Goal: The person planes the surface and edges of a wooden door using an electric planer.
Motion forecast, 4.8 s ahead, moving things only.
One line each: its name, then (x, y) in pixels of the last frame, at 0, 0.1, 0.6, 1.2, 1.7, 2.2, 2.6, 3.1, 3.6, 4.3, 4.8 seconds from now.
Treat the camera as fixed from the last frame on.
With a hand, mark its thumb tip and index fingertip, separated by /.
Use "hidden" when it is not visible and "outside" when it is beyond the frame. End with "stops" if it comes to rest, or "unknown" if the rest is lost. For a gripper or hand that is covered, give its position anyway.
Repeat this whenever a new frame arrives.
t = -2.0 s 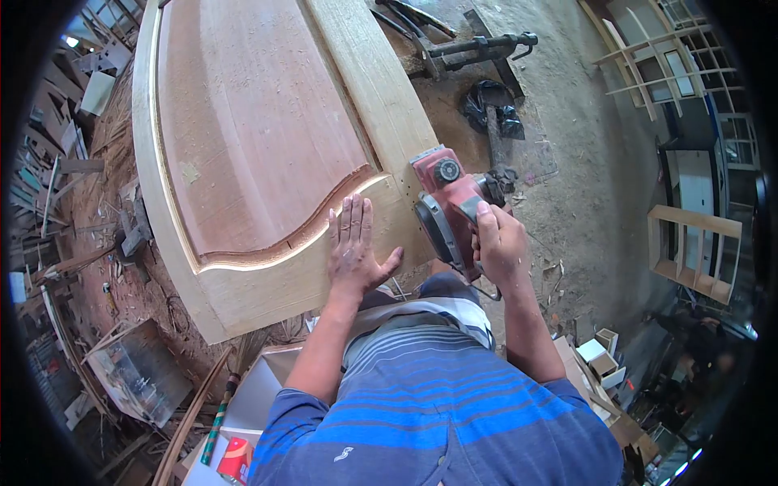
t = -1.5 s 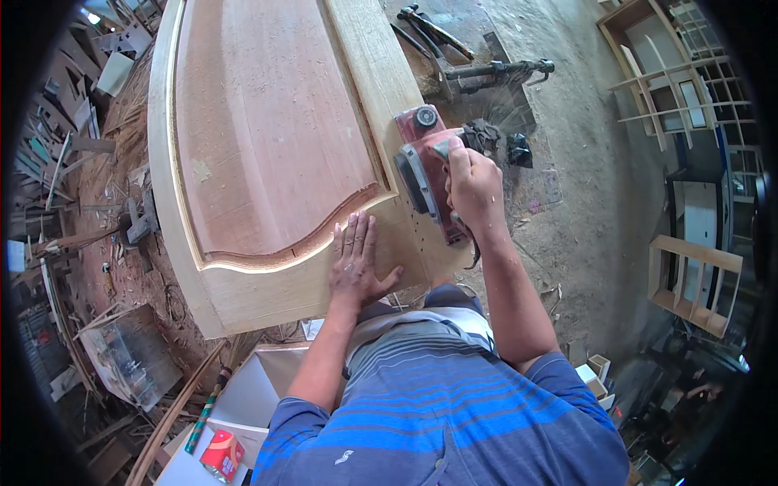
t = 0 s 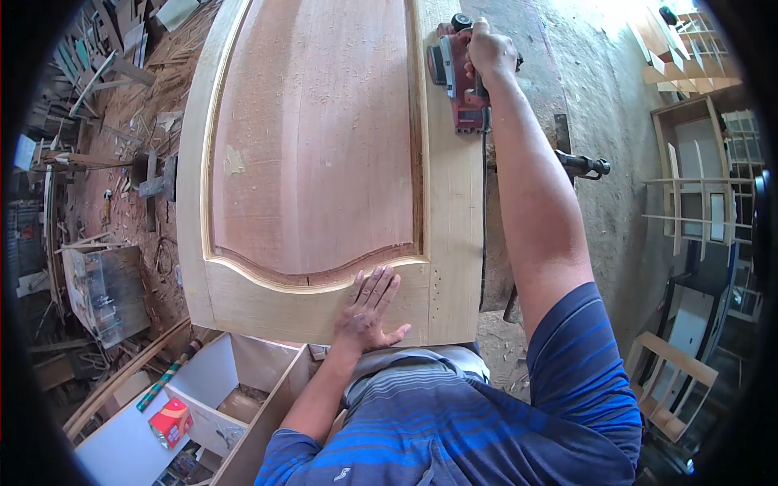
red electric planer: (463, 73) (462, 67) (453, 29) outside (537, 284) (444, 397) (413, 409) (365, 392) (284, 335) (213, 312) (215, 353)
left hand: (406, 328)/(395, 276) (406, 327)/(396, 277) (404, 323)/(396, 277) (402, 323)/(396, 278) (402, 319)/(389, 279) (248, 316)/(213, 302) (234, 309)/(199, 299) (217, 299)/(184, 290) (189, 269)/(195, 279) (204, 295)/(202, 261) (203, 310)/(200, 270)
right hand: (483, 21)/(462, 43) (480, 14)/(465, 39) outside outside (564, 315)/(558, 305) (463, 423)/(473, 407) (429, 434)/(443, 419) (379, 419)/(397, 398) (295, 365)/(316, 343) (207, 338)/(227, 339) (210, 373)/(227, 374)

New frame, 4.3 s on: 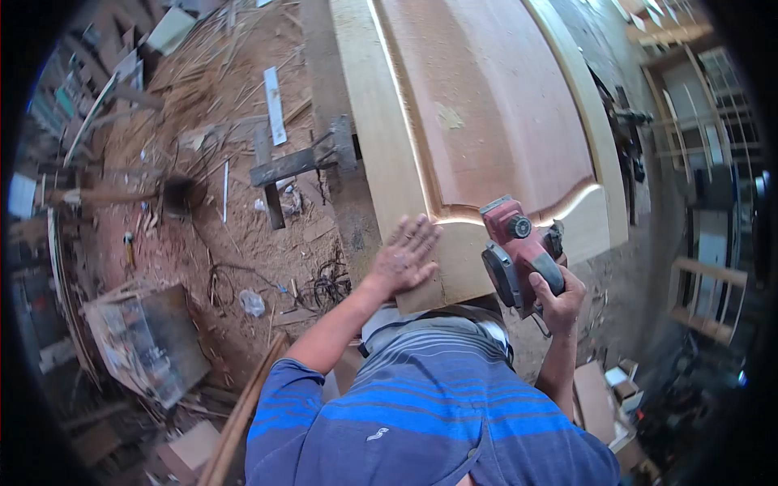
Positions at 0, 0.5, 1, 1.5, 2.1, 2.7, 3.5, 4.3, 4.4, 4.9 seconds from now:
red electric planer: (519, 253) (510, 306) (490, 339) (448, 343) (411, 300) (399, 239) (374, 166) (470, 247) (493, 271) (544, 301)
wooden panel door: (492, 91) (492, 91) (492, 91) (492, 91) (492, 91) (492, 91) (492, 91) (491, 99) (487, 98) (512, 93)
left hand: (435, 266)/(434, 224) (432, 286)/(428, 238) (432, 300)/(436, 260) (382, 238)/(380, 205) (357, 196)/(353, 168) (339, 180)/(333, 154) (325, 201)/(320, 181) (402, 300)/(393, 301) (408, 298)/(397, 302) (443, 297)/(434, 301)
right hand: (533, 276)/(539, 273) (515, 330)/(524, 323) (488, 363)/(500, 353) (447, 369)/(460, 364) (404, 329)/(420, 330) (393, 263)/(408, 270) (371, 168)/(386, 185) (487, 276)/(487, 282) (507, 298)/(503, 306) (550, 325)/(549, 326)

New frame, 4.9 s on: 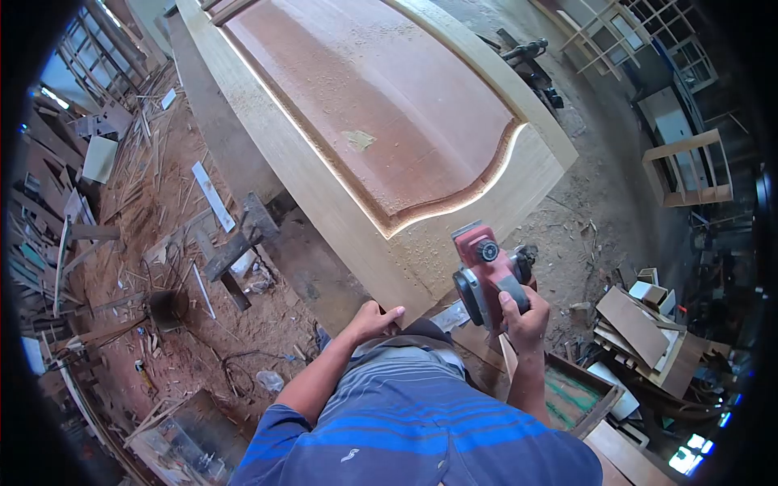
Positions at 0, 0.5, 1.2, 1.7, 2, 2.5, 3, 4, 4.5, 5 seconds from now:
red electric planer: (490, 275) (466, 291) (415, 311) (377, 286) (373, 279) (369, 275) (368, 274) (369, 276) (369, 277) (451, 335)
wooden panel door: (383, 97) (386, 108) (360, 111) stops
sliding metal clamp jaw: (259, 219) (259, 219) (259, 219) (259, 219) (259, 219) (222, 256) stops
thin dark metal rod: (253, 236) (253, 236) (256, 254) (301, 270) (305, 272) (305, 272) (305, 272) (252, 258) hidden hidden
left hand: (402, 310)/(400, 316) (395, 310)/(393, 312) (268, 261)/(267, 266) (312, 290)/(307, 292) (257, 237)/(235, 218) (228, 275)/(208, 254) (325, 279)/(311, 276) (266, 256)/(265, 262) (284, 250)/(263, 244) (394, 289)/(396, 246)
right hand: (505, 295)/(508, 295) (482, 310)/(487, 308) (431, 331)/(438, 329) (387, 302)/(399, 297) (383, 293)/(393, 289) (376, 287)/(387, 284) (377, 286)/(388, 283) (377, 286)/(389, 283) (375, 289)/(388, 285) (463, 360)/(460, 368)

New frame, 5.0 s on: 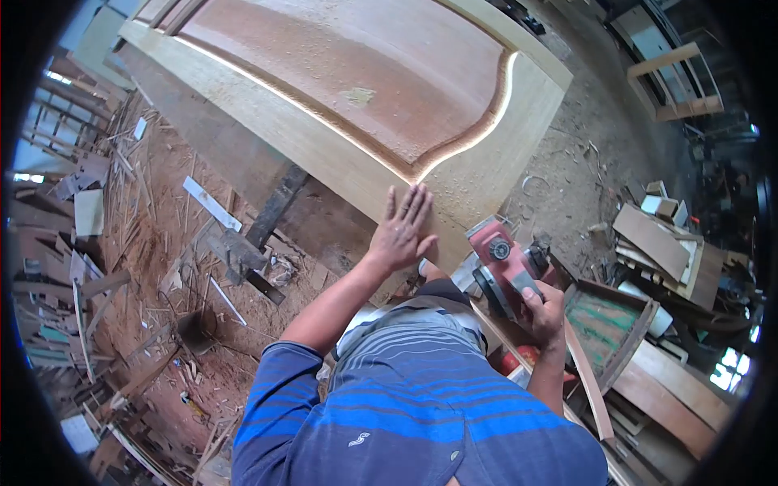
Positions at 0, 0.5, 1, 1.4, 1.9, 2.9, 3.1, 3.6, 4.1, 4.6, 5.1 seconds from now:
red electric planer: (506, 267) (496, 275) (466, 243) (436, 218) (369, 187) (277, 122) (256, 110) (223, 87) (202, 73) (181, 61) (306, 103)
left hand: (434, 235)/(426, 191) (348, 173)/(314, 144) (339, 190)/(303, 165) (332, 216)/(308, 196) (331, 219)/(316, 200) (331, 223)/(316, 203) (331, 222)/(315, 202) (332, 223)/(316, 201) (334, 225)/(318, 202) (335, 226)/(322, 205) (332, 219)/(321, 204)
right hand: (525, 289)/(521, 299) (516, 297)/(515, 298) (491, 256)/(493, 270) (459, 225)/(466, 243) (389, 183)/(404, 203) (273, 94)/(289, 114) (246, 79)/(264, 99) (208, 59)/(222, 74) (181, 51)/(194, 60) (162, 51)/(178, 52) (327, 119)/(338, 113)

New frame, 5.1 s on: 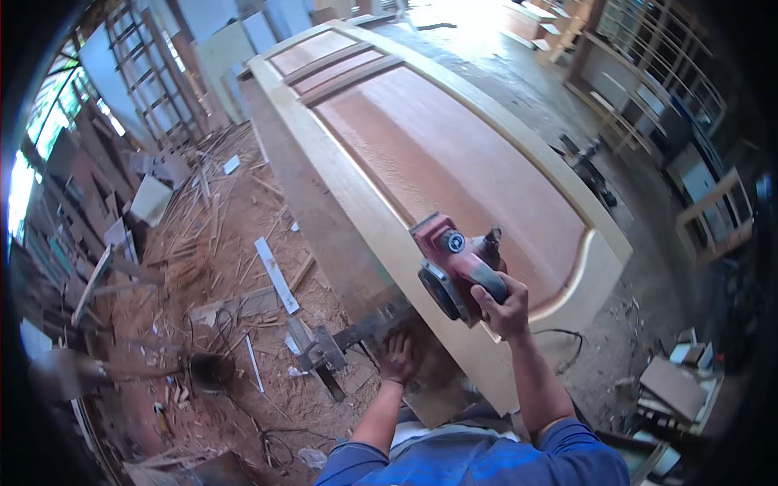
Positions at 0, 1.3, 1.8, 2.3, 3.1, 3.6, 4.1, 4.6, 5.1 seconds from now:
red electric planer: (458, 267) (661, 312) (665, 278) (654, 257) (636, 247) (622, 228) (609, 206) (589, 182) (623, 186)
left hand: (416, 348)/(411, 333) (593, 319)/(579, 288) (623, 265)/(615, 239) (610, 271)/(596, 249) (602, 275)/(583, 264) (602, 275)/(582, 264) (602, 275)/(582, 264) (602, 276)/(582, 263) (605, 274)/(587, 259)
right hand: (475, 289)/(477, 283) (666, 329)/(662, 329) (674, 290)/(671, 295) (665, 262)/(661, 265) (644, 248)/(642, 255) (629, 224)/(627, 234) (610, 191)/(611, 204) (585, 158)/(586, 175) (642, 178)/(632, 186)

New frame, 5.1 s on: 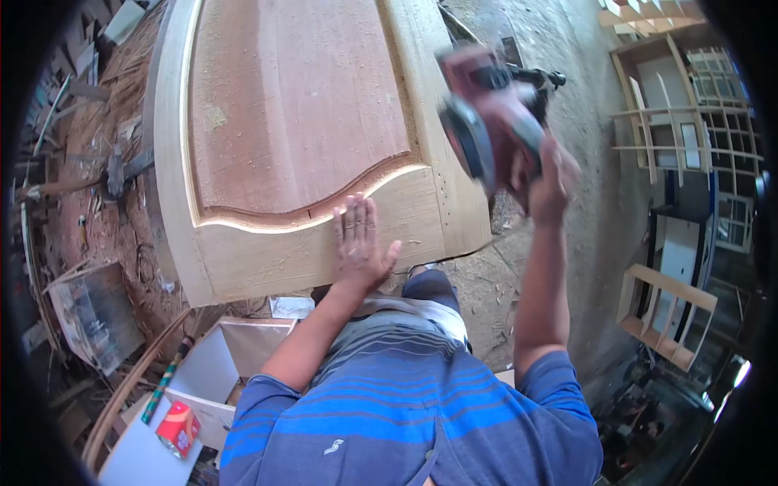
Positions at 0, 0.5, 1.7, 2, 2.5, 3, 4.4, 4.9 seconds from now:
red electric planer: (489, 119) (543, 242) (444, 265) (388, 282) (293, 306) (243, 316) (535, 232) (499, 236)
left hand: (396, 243)/(365, 200) (426, 249)/(396, 215) (281, 302)/(296, 279) (278, 308)/(299, 279) (279, 316)/(291, 282) (276, 314)/(289, 280) (421, 233)/(385, 203) (284, 278)/(263, 293)
right hand: (550, 136)/(521, 139) (572, 256)/(564, 258) (472, 271)/(482, 261) (408, 288)/(419, 273) (294, 307)/(317, 292) (225, 317)/(248, 300) (572, 234)/(562, 247) (528, 233)/(532, 235)

